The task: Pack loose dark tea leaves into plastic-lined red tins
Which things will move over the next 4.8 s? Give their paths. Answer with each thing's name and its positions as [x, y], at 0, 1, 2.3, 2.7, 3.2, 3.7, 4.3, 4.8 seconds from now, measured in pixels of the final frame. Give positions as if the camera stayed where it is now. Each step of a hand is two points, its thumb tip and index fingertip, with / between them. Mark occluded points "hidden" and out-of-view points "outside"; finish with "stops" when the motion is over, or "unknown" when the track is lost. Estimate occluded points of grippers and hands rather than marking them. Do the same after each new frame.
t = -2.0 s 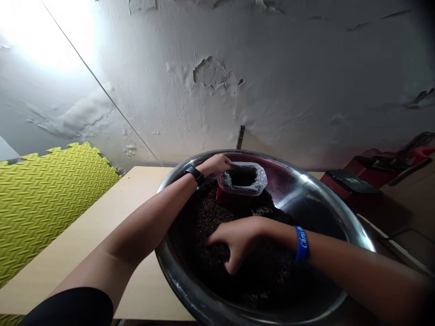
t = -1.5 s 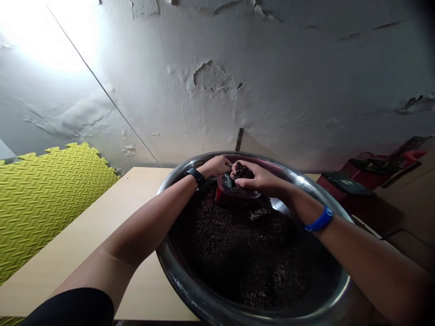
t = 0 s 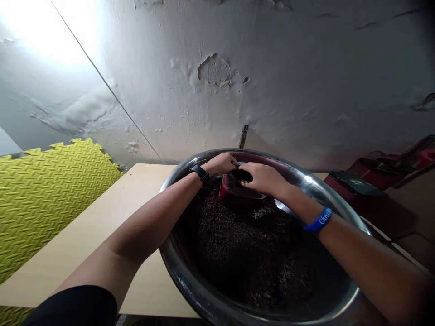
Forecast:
red square tea tin: [239, 193] [244, 186] [242, 193] stops
clear plastic liner bag: [237, 183] [251, 172] [244, 186] [245, 183] [243, 182] [248, 180] [247, 180] [245, 182]
right hand: [240, 181]/[237, 172] [227, 199]/[222, 191] [241, 180]/[237, 170] [256, 172]/[248, 176] [258, 186]/[243, 190] [237, 250]/[221, 243] [244, 297]/[217, 280] [249, 179]/[241, 174]

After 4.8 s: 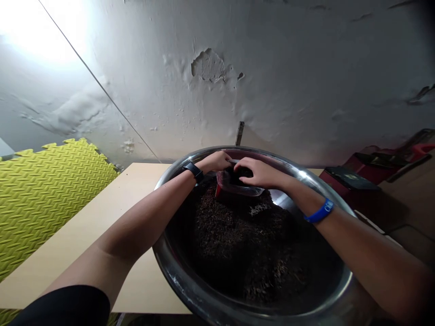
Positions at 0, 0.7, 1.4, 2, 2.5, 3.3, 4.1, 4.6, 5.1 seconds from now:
red square tea tin: [239, 190] [240, 187] [239, 190] [240, 188] [239, 188] [239, 191] [243, 201] stops
left hand: [230, 166]/[232, 170] [234, 167]/[233, 168] [231, 167]/[231, 170] [232, 166]/[232, 168] [233, 166]/[231, 169] [231, 166]/[232, 169] [238, 178]/[236, 180] [234, 178]/[232, 178] [233, 178]/[232, 178]
right hand: [243, 176]/[235, 171] [241, 303]/[201, 272] [239, 172]/[234, 163] [244, 281]/[218, 260] [235, 248]/[218, 239] [257, 177]/[241, 181] [257, 183]/[243, 184] [261, 214]/[258, 205] [261, 193]/[264, 190]

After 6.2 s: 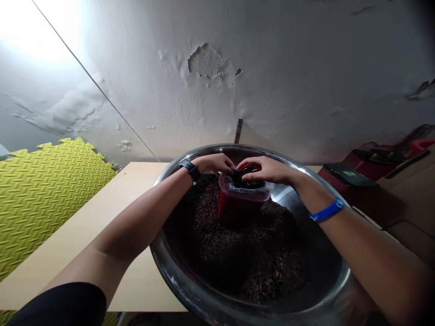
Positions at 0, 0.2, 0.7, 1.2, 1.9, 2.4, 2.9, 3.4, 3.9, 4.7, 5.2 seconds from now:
clear plastic liner bag: [243, 185] [243, 185] [244, 185] [245, 184] [246, 182] [249, 180] [255, 179] [249, 176] [244, 177] [250, 179] [247, 184]
left hand: [231, 175]/[236, 175] [232, 175]/[235, 175] [232, 175]/[236, 174] [233, 175]/[237, 173] [232, 176]/[233, 176] [243, 168]/[243, 167] [238, 183]/[248, 184] [248, 175]/[255, 173] [234, 176]/[243, 180] [250, 177]/[255, 171] [243, 181]/[249, 181]
right hand: [244, 175]/[239, 171] [243, 165]/[237, 170] [248, 187]/[236, 178] [251, 181]/[242, 180] [253, 178]/[258, 177] [260, 178]/[264, 175] [269, 189]/[252, 174] [257, 180]/[252, 180] [248, 173]/[252, 173] [246, 174]/[244, 174] [269, 168]/[270, 172]

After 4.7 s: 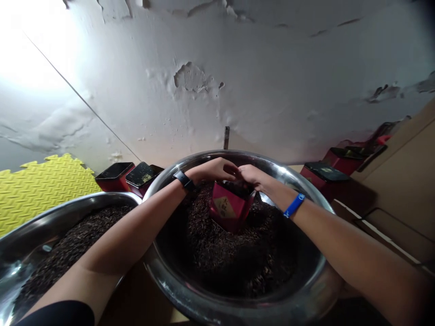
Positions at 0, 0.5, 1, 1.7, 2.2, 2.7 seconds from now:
black square tin lid: hidden hidden [241, 176] [237, 181] [230, 187] [227, 186]
left hand: [236, 180]/[241, 175] [230, 184]/[236, 184] [228, 185]/[235, 184] [222, 178]/[220, 178] [225, 177]/[221, 179] [231, 173]/[228, 179]
right hand: [233, 177]/[232, 178] [255, 171]/[257, 174] [242, 183]/[243, 181] [247, 190]/[236, 176] [235, 205]/[230, 190] [228, 198]/[229, 180]

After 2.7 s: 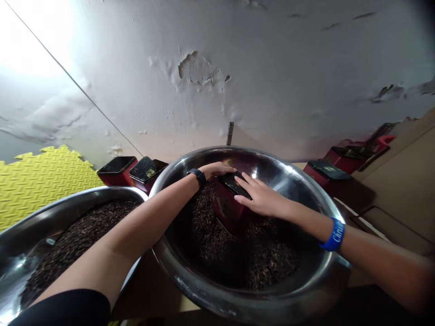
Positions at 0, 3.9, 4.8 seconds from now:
red square tea tin: [232, 205] [383, 234] hidden
smaller steel basin: [70, 251] [250, 164] [254, 129]
left hand: [239, 170]/[235, 176] [192, 162]/[186, 160] [174, 163]/[171, 160]

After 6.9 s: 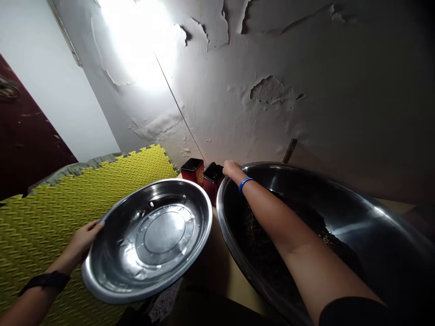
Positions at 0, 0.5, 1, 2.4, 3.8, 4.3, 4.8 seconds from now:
red square tea tin: [213, 182] [214, 179] [223, 155] [298, 191] [301, 202] stops
black square tin lid: [213, 172] [215, 171] [221, 140] [335, 193] [331, 228] stops
right hand: [225, 172]/[226, 168] [228, 169]/[229, 167] [239, 141]/[237, 142] [346, 188]/[345, 188] [316, 192]/[311, 194] [313, 190]/[313, 181] [309, 187]/[310, 182]

